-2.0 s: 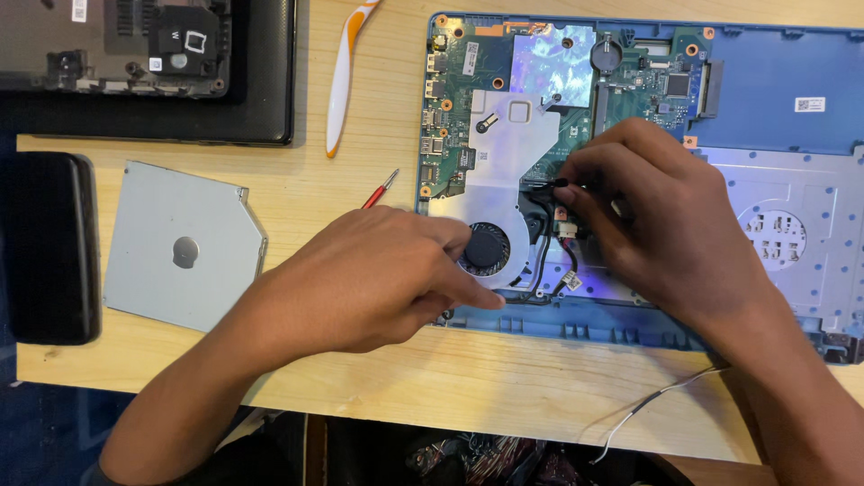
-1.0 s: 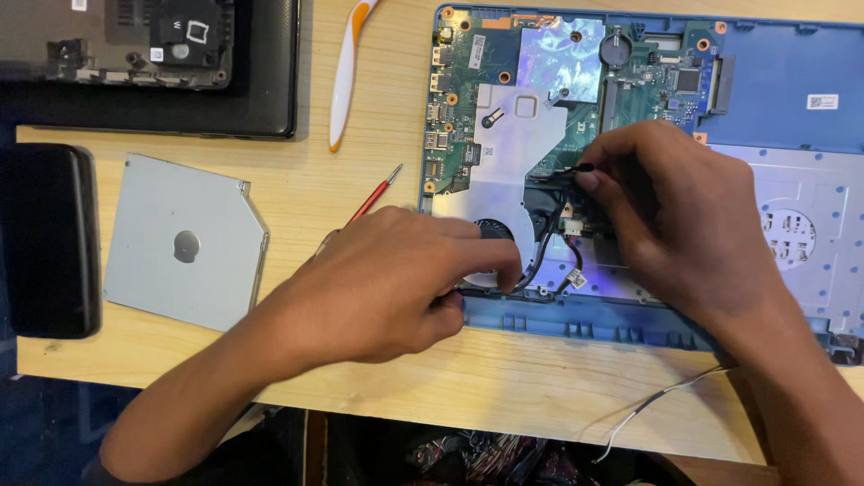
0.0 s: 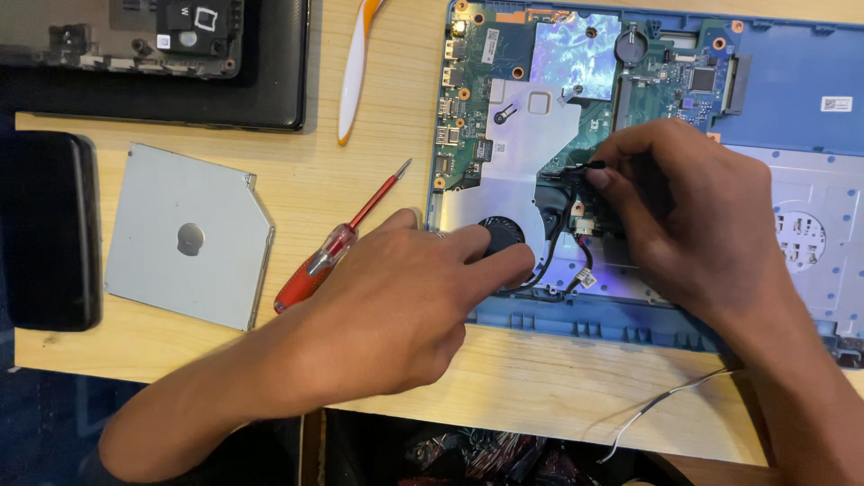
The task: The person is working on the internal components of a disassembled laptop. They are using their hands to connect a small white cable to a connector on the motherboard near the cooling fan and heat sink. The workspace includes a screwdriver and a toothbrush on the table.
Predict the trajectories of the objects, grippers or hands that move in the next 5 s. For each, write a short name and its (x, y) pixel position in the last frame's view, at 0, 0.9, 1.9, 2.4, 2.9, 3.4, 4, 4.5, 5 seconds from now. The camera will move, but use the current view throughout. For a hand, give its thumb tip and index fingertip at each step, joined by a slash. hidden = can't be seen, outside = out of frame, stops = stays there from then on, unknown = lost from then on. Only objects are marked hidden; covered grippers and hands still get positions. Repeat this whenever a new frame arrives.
black display cable with connector: (553, 243) (554, 245) (549, 243) (550, 244) (551, 249) (589, 274) (593, 296) (592, 287) (553, 254)
left hand: (446, 309)/(513, 271) (454, 289)/(462, 295) (434, 285)/(443, 302) (417, 279)/(438, 302) (428, 289)/(423, 313) (484, 291)/(456, 302) (425, 289)/(471, 308) (427, 292)/(489, 312) (440, 296)/(510, 306)
right hand: (604, 173)/(605, 162) (605, 175)/(608, 164) (603, 175)/(604, 166) (601, 177)/(603, 165) (611, 175)/(616, 166) (651, 250)/(660, 243) (671, 297)/(681, 286) (630, 258)/(643, 255) (584, 196)/(589, 201)

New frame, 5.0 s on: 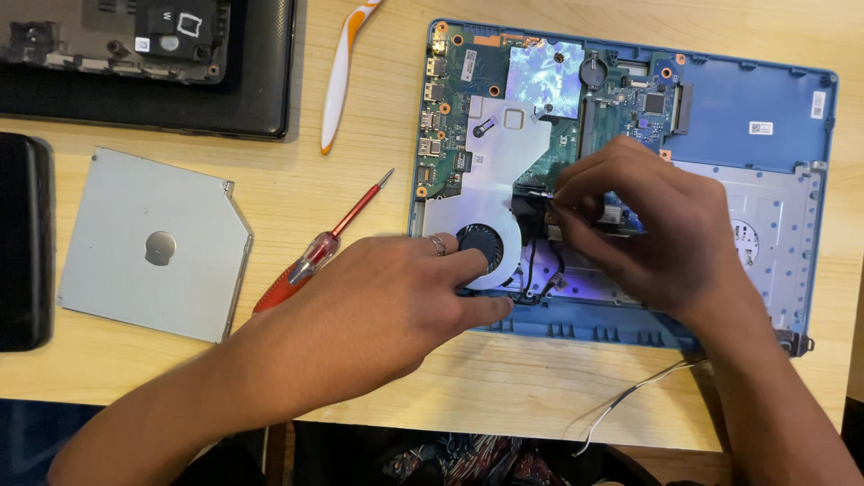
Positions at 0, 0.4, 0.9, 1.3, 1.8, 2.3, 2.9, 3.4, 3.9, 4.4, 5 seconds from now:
open blue laptop chassis with motherboard: (624, 189) (624, 189) (624, 189) (624, 189) (624, 189) (618, 188) (640, 192) (639, 197) (632, 200) stops
left hand: (424, 303)/(492, 311) (428, 309)/(488, 315) (430, 315)/(491, 310) (428, 313)/(485, 313) (467, 308)/(498, 202) (492, 301)/(520, 186) (536, 188)/(526, 186) (521, 187)/(522, 187) (525, 184)/(530, 182) (524, 184)/(529, 182) (529, 177)/(528, 178)
right hand: (559, 205)/(564, 209) (561, 200)/(543, 166) (551, 193)/(546, 180) (547, 190)/(544, 180) (548, 193)/(549, 186) (547, 188)/(546, 179) (549, 204)/(551, 180) (554, 199)/(555, 185) (557, 193)/(556, 183) (550, 194)/(552, 186) (557, 198)/(554, 187)

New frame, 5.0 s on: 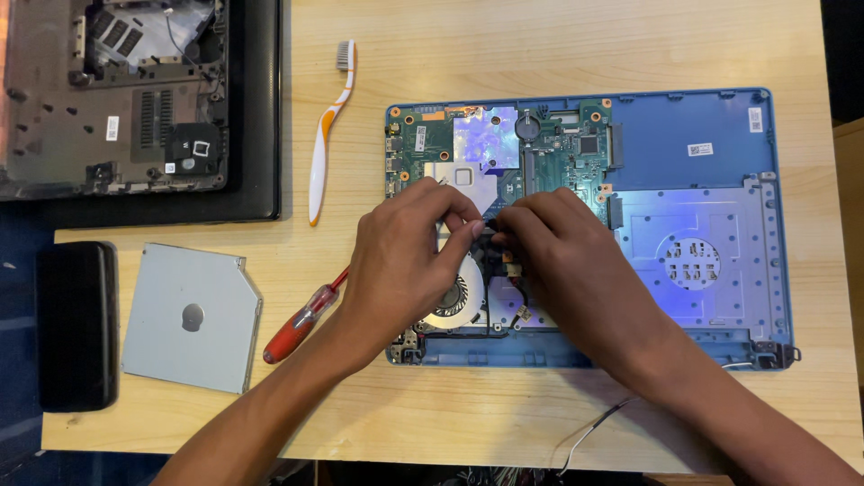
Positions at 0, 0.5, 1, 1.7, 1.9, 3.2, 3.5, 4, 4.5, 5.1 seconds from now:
black display cable with connector: (486, 294) (488, 295) (489, 295) (488, 293) (488, 293) (491, 294) (492, 294) (499, 285) (517, 279) (517, 277)
open blue laptop chassis with motherboard: (582, 231) (582, 231) (584, 231) (583, 232) (585, 228) (588, 226) (589, 226) (594, 219) (611, 211) (611, 209)
left hand: (472, 226)/(472, 226) (474, 225)/(471, 228) (476, 226)/(479, 227) (479, 228)/(459, 206) (479, 228)/(455, 210) (471, 227)/(473, 230) (470, 244)/(481, 230) (488, 237)/(479, 228) (498, 231)/(491, 227) (493, 229)/(491, 226)
right hand: (505, 238)/(500, 229) (504, 233)/(504, 233) (503, 233)/(505, 234) (505, 237)/(513, 244) (504, 239)/(507, 239) (505, 228)/(509, 234) (510, 231)/(510, 234) (509, 236)/(511, 216) (536, 217)/(525, 207) (537, 212)/(540, 233)

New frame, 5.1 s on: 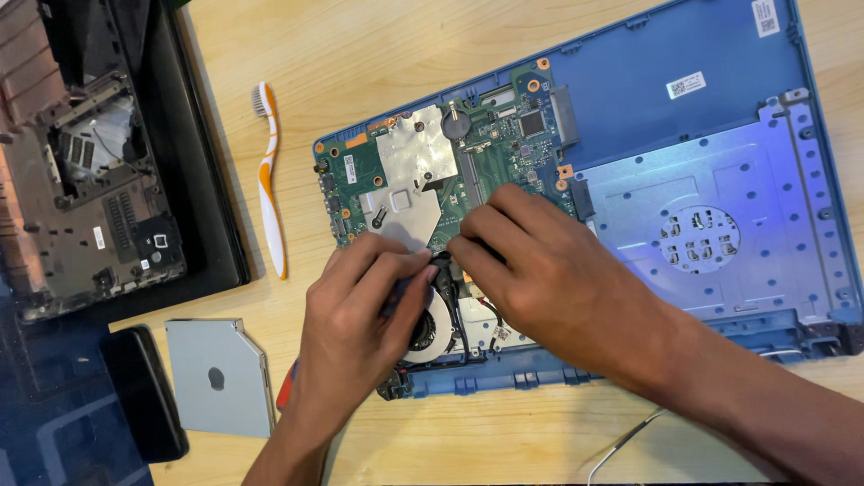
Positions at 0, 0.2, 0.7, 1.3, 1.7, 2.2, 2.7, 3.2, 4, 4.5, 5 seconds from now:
black display cable with connector: (459, 319) (457, 320) (455, 323) (455, 324) (462, 327) (457, 323) (457, 326) (454, 331) (462, 326) (452, 284) (449, 310)
open blue laptop chassis with motherboard: (560, 209) (560, 208) (565, 205) (565, 210) (578, 226) (567, 236) stops
left hand: (427, 267)/(425, 263) (426, 266)/(424, 269) (417, 273)/(425, 269) (423, 275)/(421, 283) (435, 279)/(421, 278) (435, 262)/(428, 261) (433, 268)/(433, 265) (429, 265)/(432, 269) (442, 260)/(438, 265) (449, 472)/(586, 467) outside
right hand: (464, 241)/(476, 262) (473, 244)/(476, 266) (458, 256)/(465, 260) (469, 257)/(473, 263) (460, 272)/(475, 271) (450, 258)/(469, 256) (455, 259)/(456, 251) (452, 270)/(469, 264) (470, 270)/(488, 268) (466, 268)/(484, 276) (458, 282)/(481, 276)

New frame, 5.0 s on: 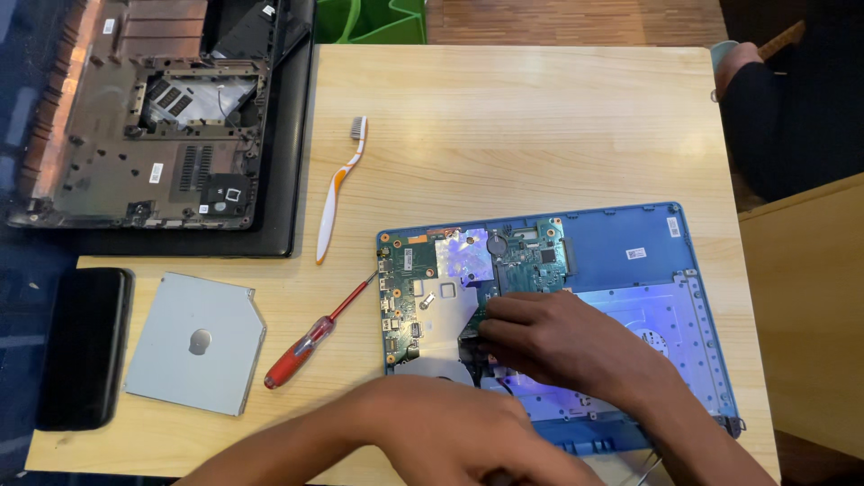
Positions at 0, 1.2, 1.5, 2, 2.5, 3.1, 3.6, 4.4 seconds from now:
black display cable with connector: (474, 370) (476, 393) (475, 388) stops
left hand: outside (460, 331)/(462, 333) (458, 330)/(458, 330) (457, 330)/(457, 328) (461, 330)/(459, 328) (461, 331)/(455, 328) (462, 326)/(452, 332) (445, 331)/(447, 331)
right hand: (484, 348)/(501, 345) (483, 347)/(487, 338) (483, 347)/(486, 338) (485, 333)/(501, 342) (485, 337)/(502, 343) (486, 346)/(486, 334) (483, 342)/(490, 332) (478, 343)/(482, 334)

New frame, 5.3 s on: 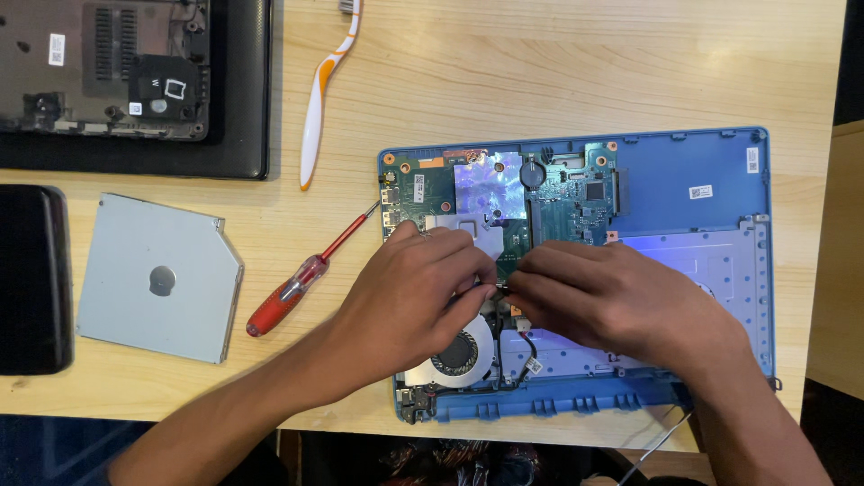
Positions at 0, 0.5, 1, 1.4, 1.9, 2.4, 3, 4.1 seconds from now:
left hand: (488, 286)/(483, 290) (488, 281)/(486, 282) (492, 282)/(481, 282) (485, 287)/(486, 286) (490, 311)/(485, 293) (492, 311)/(479, 314) (455, 388)/(444, 366) (450, 381)/(491, 374)
right hand: (513, 303)/(517, 283) (514, 302)/(516, 286) (513, 301)/(510, 281) (515, 303)/(507, 280) (510, 309)/(512, 284) (506, 323)/(512, 297) (519, 329)/(524, 300) (512, 290)/(519, 270)

